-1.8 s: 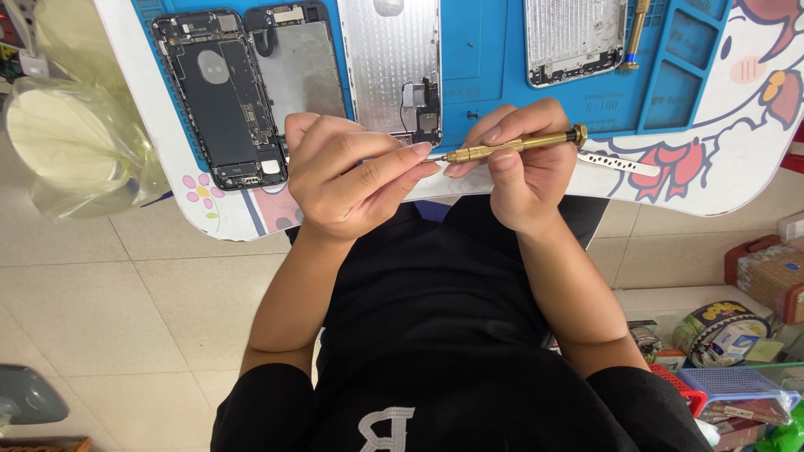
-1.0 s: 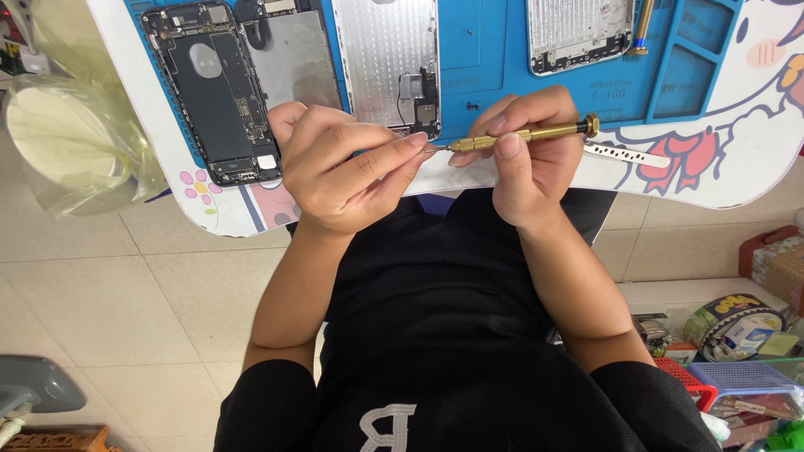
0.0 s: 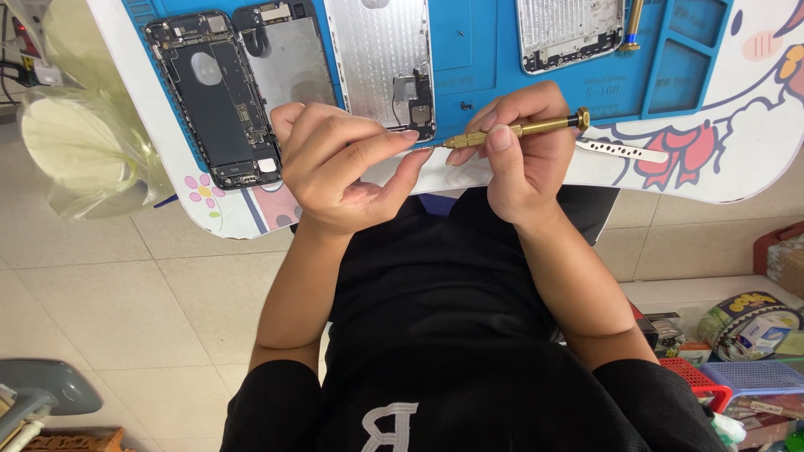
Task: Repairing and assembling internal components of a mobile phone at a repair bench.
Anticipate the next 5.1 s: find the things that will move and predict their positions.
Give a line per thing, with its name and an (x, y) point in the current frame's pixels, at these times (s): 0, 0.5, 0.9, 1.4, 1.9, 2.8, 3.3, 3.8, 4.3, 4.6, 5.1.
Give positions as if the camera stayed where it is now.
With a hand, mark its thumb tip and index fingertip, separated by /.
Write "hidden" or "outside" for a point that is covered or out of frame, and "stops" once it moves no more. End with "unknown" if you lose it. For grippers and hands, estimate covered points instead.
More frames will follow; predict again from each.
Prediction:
gold precision screwdriver with black collar: (514, 131) (503, 116) (471, 123) (453, 135) (449, 138) (426, 159) hidden hidden hidden hidden hidden
left hand: (426, 146)/(410, 137) (364, 171)/(378, 153) (364, 168)/(377, 151) (360, 160)/(374, 145) (362, 160)/(377, 145) (413, 159)/(395, 142) (404, 156)/(399, 142) (319, 173)/(309, 108) (330, 189)/(324, 135) (326, 186)/(321, 131) (334, 179)/(324, 128)
right hand: (497, 128)/(501, 120) (503, 114)/(473, 101) (433, 121)/(439, 112) (410, 129)/(421, 118) (404, 132)/(417, 117) (405, 139)/(419, 132) (414, 186)/(412, 180) (409, 153)/(408, 136) (374, 151)/(413, 132) (381, 163)/(397, 146) (376, 153)/(404, 137)

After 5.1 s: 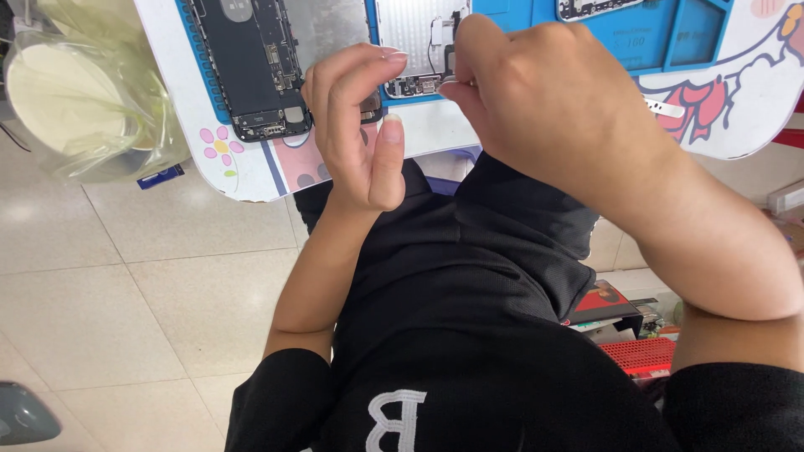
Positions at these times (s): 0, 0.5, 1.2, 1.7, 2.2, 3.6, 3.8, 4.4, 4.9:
gold precision screwdriver with black collar: hidden (497, 93) outside outside (583, 24) stops
left hand: (399, 119)/(393, 62) (418, 122)/(410, 67) (418, 123)/(410, 77) (431, 106)/(419, 74) (483, 63)/(458, 29) (469, 58)/(463, 65) (470, 57)/(462, 67) (468, 56)/(464, 68) (476, 56)/(470, 66)
right hand: (443, 92)/(480, 70) (482, 101)/(494, 83) outside outside (631, 26)/(620, 3) (636, 19)/outside (629, 16)/outside (616, 24)/(608, 3) (620, 21)/(609, 4)

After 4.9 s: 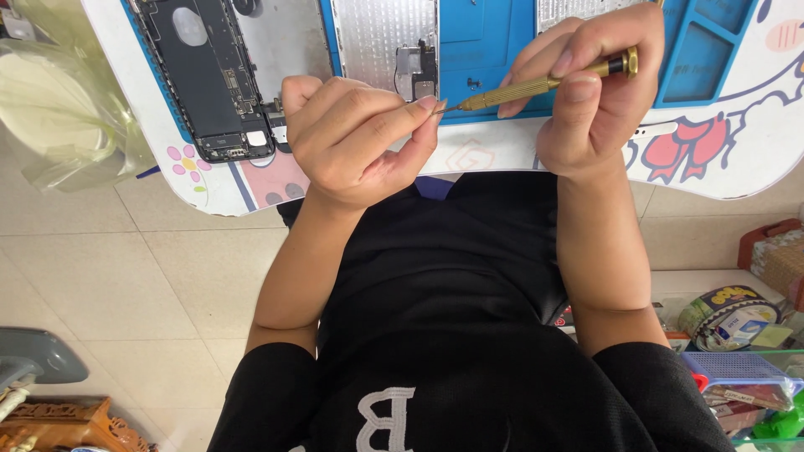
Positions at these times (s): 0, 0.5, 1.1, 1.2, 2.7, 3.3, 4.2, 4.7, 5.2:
gold precision screwdriver with black collar: (540, 84) (543, 79) (542, 81) (542, 81) (468, 111) (458, 115) (460, 115) (451, 110) (395, 149)
left hand: (438, 99)/(427, 113) (440, 109)/(428, 98) (441, 110)/(428, 110) (442, 111)/(428, 109) (327, 127)/(346, 109) (334, 126)/(346, 108) (335, 128)/(349, 109) (333, 126)/(345, 110) (383, 144)/(357, 121)
right hand: (577, 87)/(578, 55) (584, 78)/(581, 44) (584, 77)/(579, 47) (584, 77)/(580, 47) (412, 109)/(417, 105) (403, 113)/(410, 111) (409, 116)/(412, 112) (408, 116)/(408, 112) (398, 133)/(397, 125)

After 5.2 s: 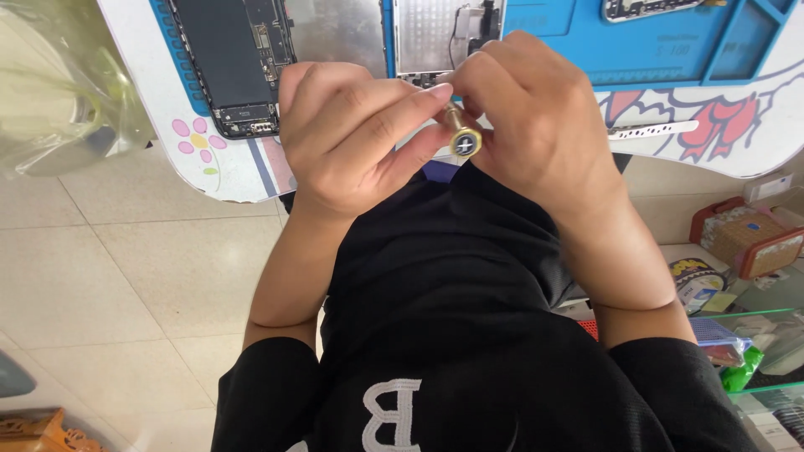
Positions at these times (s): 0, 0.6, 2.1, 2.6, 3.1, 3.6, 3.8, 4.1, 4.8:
gold precision screwdriver with black collar: (459, 126) hidden (509, 127) (556, 27) outside outside outside outside outside
left hand: (461, 118)/(443, 90) (453, 115)/(438, 89) (415, 154)/(404, 62) (430, 131)/(422, 67) (421, 119)/(417, 56) (427, 115)/(420, 56) (426, 82)/(426, 51) (475, 19)/outside outside
right hand: (459, 107)/(469, 97) (458, 145)/(464, 124) (474, 112)/(504, 105) outside outside outside outside outside outside

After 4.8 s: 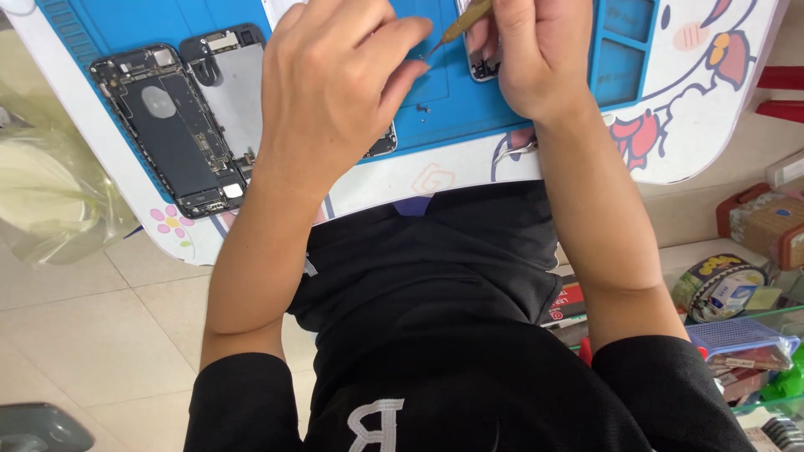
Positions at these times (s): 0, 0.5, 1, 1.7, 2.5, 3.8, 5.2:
gold precision screwdriver with black collar: (474, 14) (467, 15) (466, 15) (474, 6) (489, 8) stops
left hand: (419, 69)/(414, 39) (419, 61)/(411, 52) (408, 51)/(406, 42) (415, 47)/(412, 31) (431, 55)/(415, 41) (426, 57)/(405, 64) (415, 62)/(404, 52)
right hand: outside/(478, 30) outside/(476, 32) outside/(473, 26) outside/(486, 17) outside/(493, 17) outside/(488, 15) outside/(499, 4)

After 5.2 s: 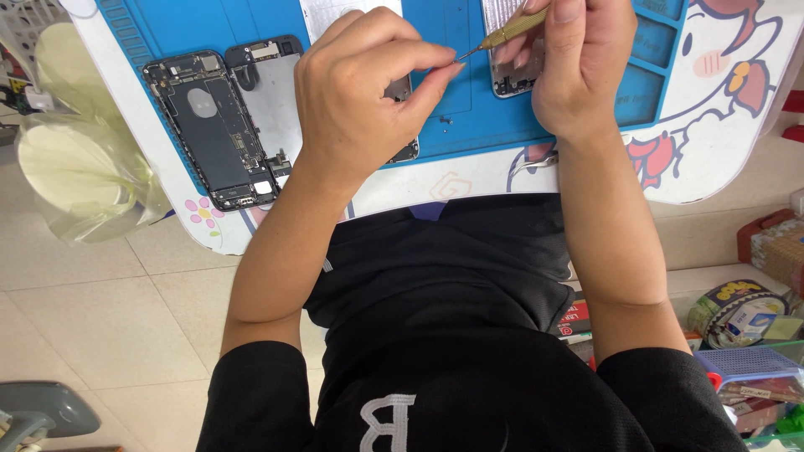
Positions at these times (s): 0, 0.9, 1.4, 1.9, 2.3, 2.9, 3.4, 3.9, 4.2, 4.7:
gold precision screwdriver with black collar: (525, 23) (584, 35) (497, 79) (445, 144) (433, 150) (430, 162) (420, 180) (370, 164) (375, 164) (384, 165)
left hand: (451, 67)/(442, 57) (417, 60)/(390, 66) (350, 180)/(340, 150) (378, 176)/(361, 145) (376, 174)/(360, 142) (376, 174)/(359, 143) (374, 175)/(360, 145) (381, 174)/(361, 144) stops
right hand: outside/(531, 19) (593, 14)/(565, 19) (474, 83)/(483, 80) (410, 157)/(417, 140) (390, 162)/(407, 139) (383, 174)/(401, 146) (372, 182)/(382, 159) (370, 194)/(386, 178) (377, 190)/(387, 164) (382, 187)/(414, 166)

